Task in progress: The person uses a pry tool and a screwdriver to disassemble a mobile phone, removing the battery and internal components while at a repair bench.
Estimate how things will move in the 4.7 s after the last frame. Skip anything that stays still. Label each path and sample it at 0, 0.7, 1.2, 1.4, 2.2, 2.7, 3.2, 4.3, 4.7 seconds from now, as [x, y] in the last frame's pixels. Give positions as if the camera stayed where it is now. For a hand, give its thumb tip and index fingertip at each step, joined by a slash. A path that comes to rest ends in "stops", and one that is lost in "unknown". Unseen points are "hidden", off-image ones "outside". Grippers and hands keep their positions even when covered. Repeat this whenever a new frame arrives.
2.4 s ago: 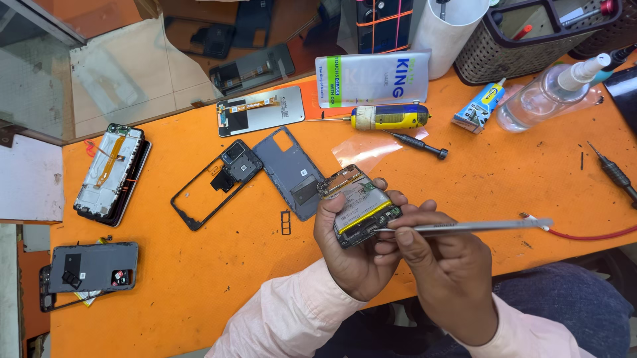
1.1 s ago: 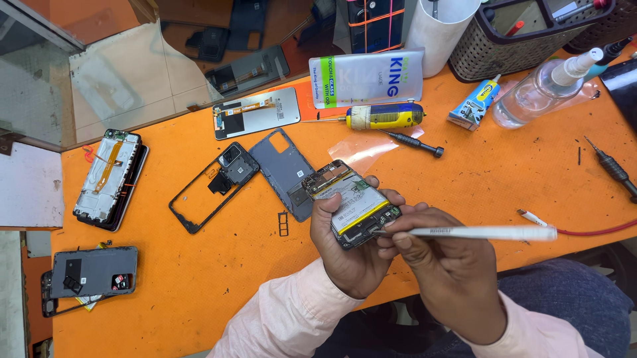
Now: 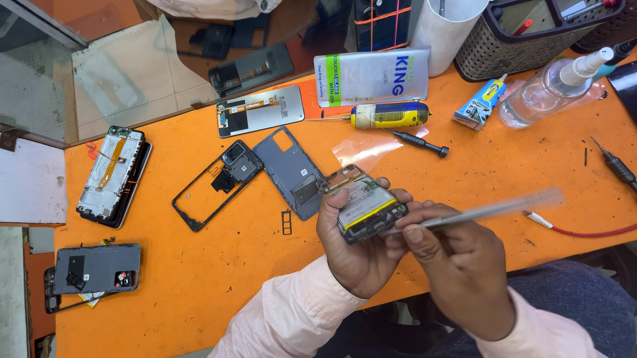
opened phone chassis: [362, 204] [363, 204] [361, 203] [359, 203] [349, 201] [353, 202] [354, 203] [361, 203] [361, 203]
long silver tweezers: [472, 214] [481, 251] [485, 251] [489, 247] [481, 239] [485, 225] [480, 259] [487, 236] [484, 248]
right hand: [410, 233]/[402, 222] [408, 239]/[412, 221] [412, 235]/[416, 221] [416, 234]/[418, 221] [409, 231]/[412, 218] [418, 228]/[415, 216] [406, 236]/[410, 223] stops

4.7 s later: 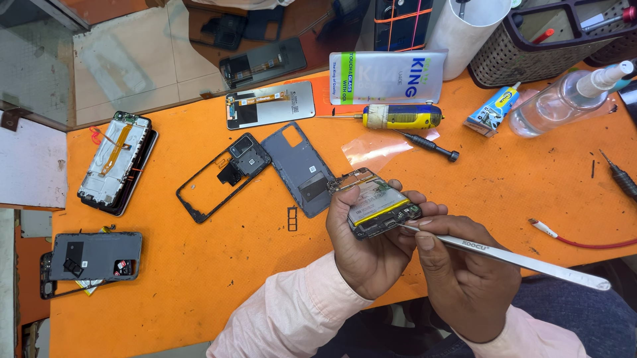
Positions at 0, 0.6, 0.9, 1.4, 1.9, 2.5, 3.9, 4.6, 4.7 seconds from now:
opened phone chassis: [373, 203] [372, 202] [364, 196] [398, 202] [428, 177] [432, 179] [353, 185] [307, 159] [302, 154]
long silver tweezers: [504, 256] [477, 282] [497, 227] [458, 178] hidden hidden [435, 186] stops
yellow and blue electric screwdriver tool: [401, 117] [401, 117] [401, 117] [401, 117] [401, 117] [401, 117] [401, 117] [449, 141] [475, 182]
white phone battery with yellow edges: [375, 203] [375, 202] [367, 196] [400, 211] hidden hidden hidden hidden hidden
left hand: [349, 185]/[396, 185] [350, 185]/[392, 184] [345, 183]/[385, 175] [400, 207]/[434, 198] [420, 196]/[412, 167] [404, 180]/[409, 194] [346, 162]/[368, 142] [248, 146]/[329, 112] [237, 144]/[322, 111]
right hand: [422, 237]/[425, 224] [406, 238]/[418, 226] [427, 240]/[420, 228] [476, 193]/[488, 181] [449, 211]/[433, 193] [458, 195]/[453, 171] [375, 219]/[375, 168] [451, 164]/[464, 130] [480, 179]/[475, 171]

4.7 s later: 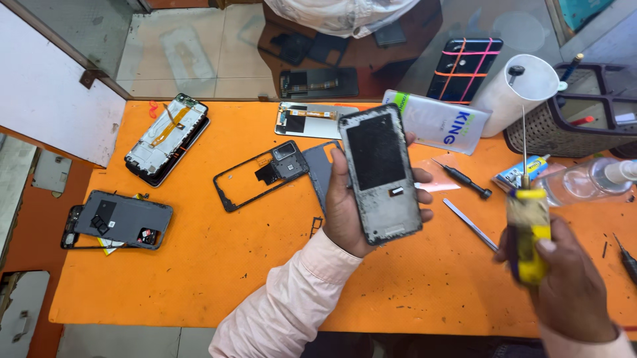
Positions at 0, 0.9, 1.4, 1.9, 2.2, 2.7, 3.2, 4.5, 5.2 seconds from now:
opened phone chassis: [380, 174] [369, 163] [375, 162] [366, 157] stops
yellow and blue electric screwdriver tool: [529, 237] [468, 294] [459, 292] [443, 304] [440, 304] [438, 305] [438, 304] [442, 307] [442, 308]
left hand: [326, 151]/[407, 141] [327, 157]/[388, 134] [330, 152]/[403, 138] [324, 155]/[390, 135] [326, 158]/[386, 136] [330, 157]/[386, 137] [332, 156]/[389, 136] [340, 159]/[395, 141] [332, 159]/[391, 139]
right hand: [526, 236]/[518, 228] [478, 294]/[449, 248] [468, 295]/[454, 244] [434, 314]/[431, 269] [430, 313]/[428, 267] [430, 315]/[424, 266] [431, 316]/[425, 268] [436, 318]/[429, 269] [435, 321]/[430, 275]

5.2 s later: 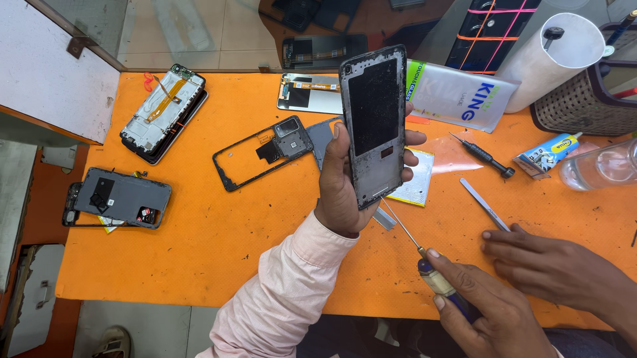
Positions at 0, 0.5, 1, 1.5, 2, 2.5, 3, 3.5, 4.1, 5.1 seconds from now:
opened phone chassis: [374, 127] [372, 127] [369, 127] [369, 125] [370, 127] [354, 135] [365, 141] [372, 143] [388, 151] [404, 164]
yellow and blue electric screwdriver tool: [447, 289] [446, 290] [444, 290] [442, 289] [434, 299] [417, 299] [410, 301] [405, 298] [406, 295] [409, 294]
left hand: [332, 128]/[400, 107] [332, 128]/[400, 107] [327, 126]/[395, 106] [330, 125]/[396, 110] [324, 127]/[395, 117] [303, 142]/[372, 124] [311, 142]/[385, 124] [320, 148]/[396, 128] [338, 154]/[416, 137] [357, 167]/[433, 148]
right hand: [439, 302]/[437, 255] [438, 300]/[434, 251] [438, 304]/[436, 257] [436, 299]/[436, 253] [426, 312]/[420, 267] [418, 310]/[415, 265] [406, 308]/[406, 263] [401, 305]/[404, 260] [404, 302]/[407, 253] [410, 300]/[412, 249]

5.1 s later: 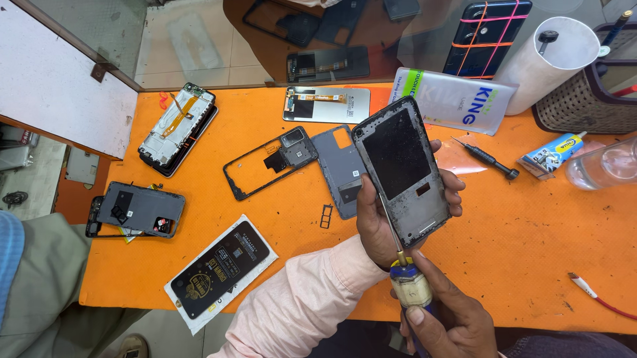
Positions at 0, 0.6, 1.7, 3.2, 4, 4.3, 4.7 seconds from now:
opened phone chassis: [401, 173] [414, 178] [493, 206] [413, 220] [416, 226] stops
yellow and blue electric screwdriver tool: [415, 300] [420, 299] [574, 252] [490, 335] [496, 322] [494, 324] [490, 326]
left hand: [354, 178]/[430, 155] [369, 185]/[440, 162] [442, 200]/[475, 189] [419, 190]/[442, 219] [430, 197]/[430, 220] stops
right hand: [416, 307]/[417, 255] [421, 307]/[423, 255] [579, 244]/[612, 197] [482, 353]/[471, 304] [486, 339]/[476, 289] [485, 341]/[476, 291] [485, 345]/[472, 293]

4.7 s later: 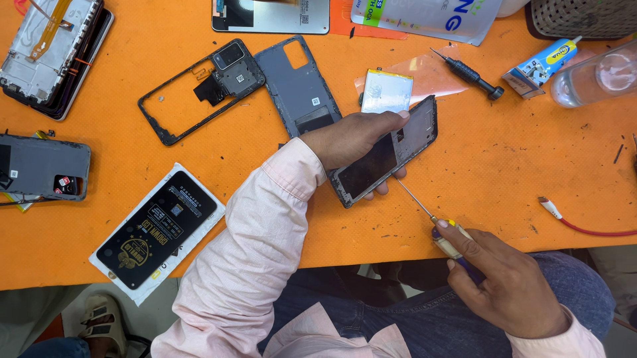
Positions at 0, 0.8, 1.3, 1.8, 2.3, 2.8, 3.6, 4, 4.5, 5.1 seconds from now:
opened phone chassis: [385, 152] [386, 153] [385, 152] [384, 153] [385, 152] [385, 152] [400, 117] [404, 108] [407, 102] [416, 109]
yellow and blue electric screwdriver tool: [459, 250] [456, 252] [454, 256] [451, 259] [449, 262] [448, 263] [444, 267] [445, 265] [444, 264] [436, 264]
left hand: [401, 116]/[406, 145] [405, 113]/[407, 142] [400, 114]/[400, 143] [400, 112]/[400, 140] [398, 113]/[402, 146] [399, 115]/[404, 146] [388, 79]/[424, 113] [378, 72]/[432, 97] [371, 68]/[434, 83] [382, 76]/[445, 92]
right hand: [453, 267]/[442, 220] [448, 267]/[442, 222] [444, 272]/[436, 221] [446, 276]/[434, 228] [444, 280]/[431, 234] [443, 283]/[429, 236] [440, 288]/[429, 240] [440, 287]/[431, 240] [436, 282]/[432, 238] [428, 282]/[426, 239]

